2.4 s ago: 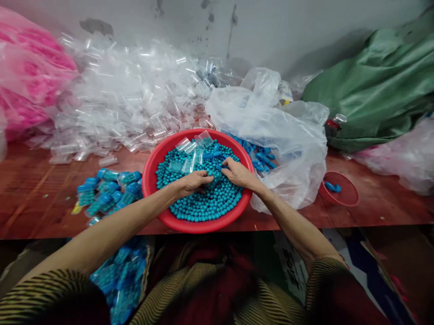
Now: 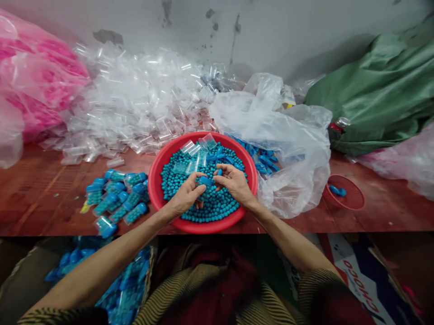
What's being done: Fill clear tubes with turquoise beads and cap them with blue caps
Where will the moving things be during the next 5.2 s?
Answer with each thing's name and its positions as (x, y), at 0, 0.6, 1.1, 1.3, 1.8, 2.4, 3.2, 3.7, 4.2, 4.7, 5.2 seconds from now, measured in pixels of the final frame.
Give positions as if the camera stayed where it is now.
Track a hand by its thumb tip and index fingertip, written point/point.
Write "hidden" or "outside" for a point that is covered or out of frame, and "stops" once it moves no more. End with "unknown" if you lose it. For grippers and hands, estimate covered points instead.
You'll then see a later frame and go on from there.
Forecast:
clear plastic tube: (202, 189) (202, 191) (140, 183) (133, 178) stops
blue cap: (204, 182) (201, 184) (147, 180) (142, 177) stops
clear plastic tube: hidden hidden hidden hidden (188, 167) (200, 177) (201, 183) (206, 181) (211, 178) (208, 182) (206, 184)
blue cap: hidden hidden hidden hidden hidden (226, 161) (220, 165) (225, 161) (220, 163) (211, 174) (212, 175)
left hand: (210, 185)/(207, 178) (212, 186)/(210, 180) (149, 183)/(149, 173) (136, 176)/(128, 164) (184, 172)/(187, 171) (207, 184)/(206, 180) (194, 184)/(206, 179) (206, 195)/(208, 193) (220, 178)/(218, 177) (217, 183)/(213, 181) (213, 180)/(210, 170)
right hand: (213, 177)/(212, 165) (195, 205)/(198, 176) (203, 198)/(200, 179) (204, 199)/(199, 187) (225, 165)/(227, 159) (222, 165)/(223, 160) (218, 170)/(215, 161) (223, 164)/(219, 157) (224, 165)/(215, 159) (215, 176)/(208, 173) (216, 177)/(207, 174)

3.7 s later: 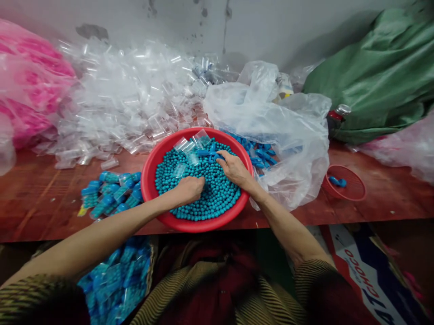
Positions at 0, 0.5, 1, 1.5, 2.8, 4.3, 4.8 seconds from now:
clear plastic tube: (201, 179) (206, 176) (202, 180) (200, 182) (197, 185) stops
blue cap: (219, 157) (215, 159) (206, 172) (205, 172) (201, 179) (195, 178) (196, 180)
left hand: (202, 193)/(203, 191) (214, 175)/(213, 174) (211, 181)/(207, 178) (206, 178)/(204, 167) (204, 181)/(204, 174) (203, 181)/(203, 172) (204, 182)/(202, 177)
right hand: (217, 160)/(214, 153) (218, 161)/(210, 156) (210, 174)/(202, 171) (210, 174)/(201, 172) (205, 184)/(200, 185) (192, 198)/(192, 160) (192, 204)/(192, 169)

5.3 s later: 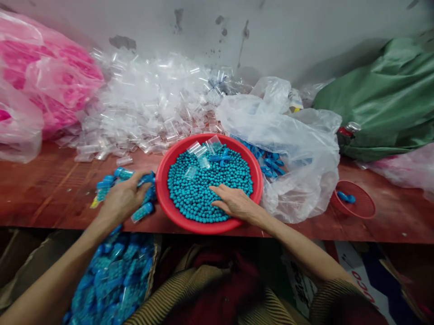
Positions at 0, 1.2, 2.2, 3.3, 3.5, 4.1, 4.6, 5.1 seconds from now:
clear plastic tube: hidden (209, 188) (223, 178) (207, 186) (205, 185) (211, 188) (208, 189) (209, 191)
blue cap: hidden (222, 171) (229, 167) (219, 180) (226, 184) (214, 182) (209, 184) (210, 184)
left hand: (153, 184)/(152, 177) (210, 190)/(206, 188) (227, 182)/(228, 181) (218, 181)/(212, 184) (216, 182)/(210, 183) (219, 186)/(218, 176) (215, 187)/(213, 179) (218, 188)/(216, 180)
right hand: (213, 205)/(208, 190) (226, 176)/(222, 170) (232, 170)/(228, 166) (226, 187)/(218, 184) (230, 186)/(224, 182) (220, 184)/(219, 190) (222, 181)/(217, 169) (204, 206)/(209, 175)

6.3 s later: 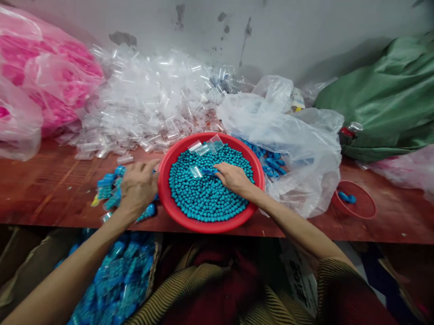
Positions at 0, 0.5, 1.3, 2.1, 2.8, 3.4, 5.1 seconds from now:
clear plastic tube: (196, 172) (199, 168) hidden (215, 180) (219, 181) (217, 183) (213, 183)
blue cap: (212, 172) (219, 168) (228, 166) (226, 168) (224, 175) (218, 177) (214, 176)
left hand: (158, 171)/(157, 162) (197, 174)/(202, 171) (224, 190)/(223, 190) (221, 179)/(220, 179) (223, 183)/(221, 177) (223, 183)/(220, 171) unknown
right hand: (216, 174)/(213, 170) (221, 176)/(223, 171) (230, 172)/(227, 173) (235, 170)/(231, 170) (228, 173)/(223, 172) (223, 178)/(220, 176) (207, 200)/(212, 169)

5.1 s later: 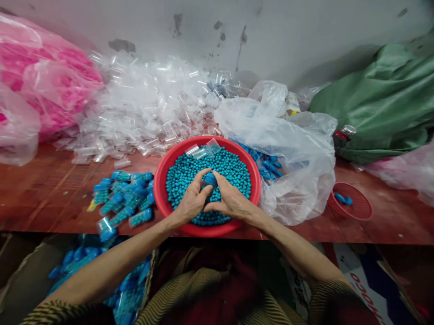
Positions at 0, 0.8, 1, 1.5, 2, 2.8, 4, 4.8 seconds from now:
clear plastic tube: (209, 187) (197, 183) (140, 175) hidden hidden hidden hidden hidden
blue cap: (210, 180) (200, 177) (145, 169) hidden hidden hidden hidden hidden
pile of capped bead-filled tubes: (124, 200) (124, 200) (124, 200) (127, 203) (112, 217) (109, 215) (91, 289) (88, 308)
right hand: (203, 204)/(208, 172) (207, 197)/(211, 169) (198, 220)/(191, 203) (135, 233)/(140, 198) (120, 235)/(127, 204) (115, 201)/(119, 188) (129, 296)/(125, 299) (125, 299)/(115, 280)

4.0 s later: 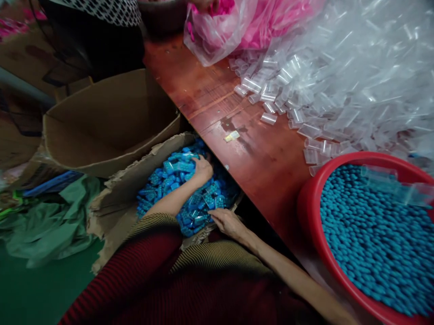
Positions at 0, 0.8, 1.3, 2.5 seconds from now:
pile of capped bead-filled tubes: (190, 185) (180, 191) (195, 181) (195, 181)
left hand: (210, 168)/(214, 164) (165, 197)/(164, 194) (191, 169)/(194, 162) (324, 175)/(325, 163)
right hand: (211, 218)/(205, 215) (202, 212)/(200, 193) (194, 238)/(188, 223) (407, 225)/(405, 208)

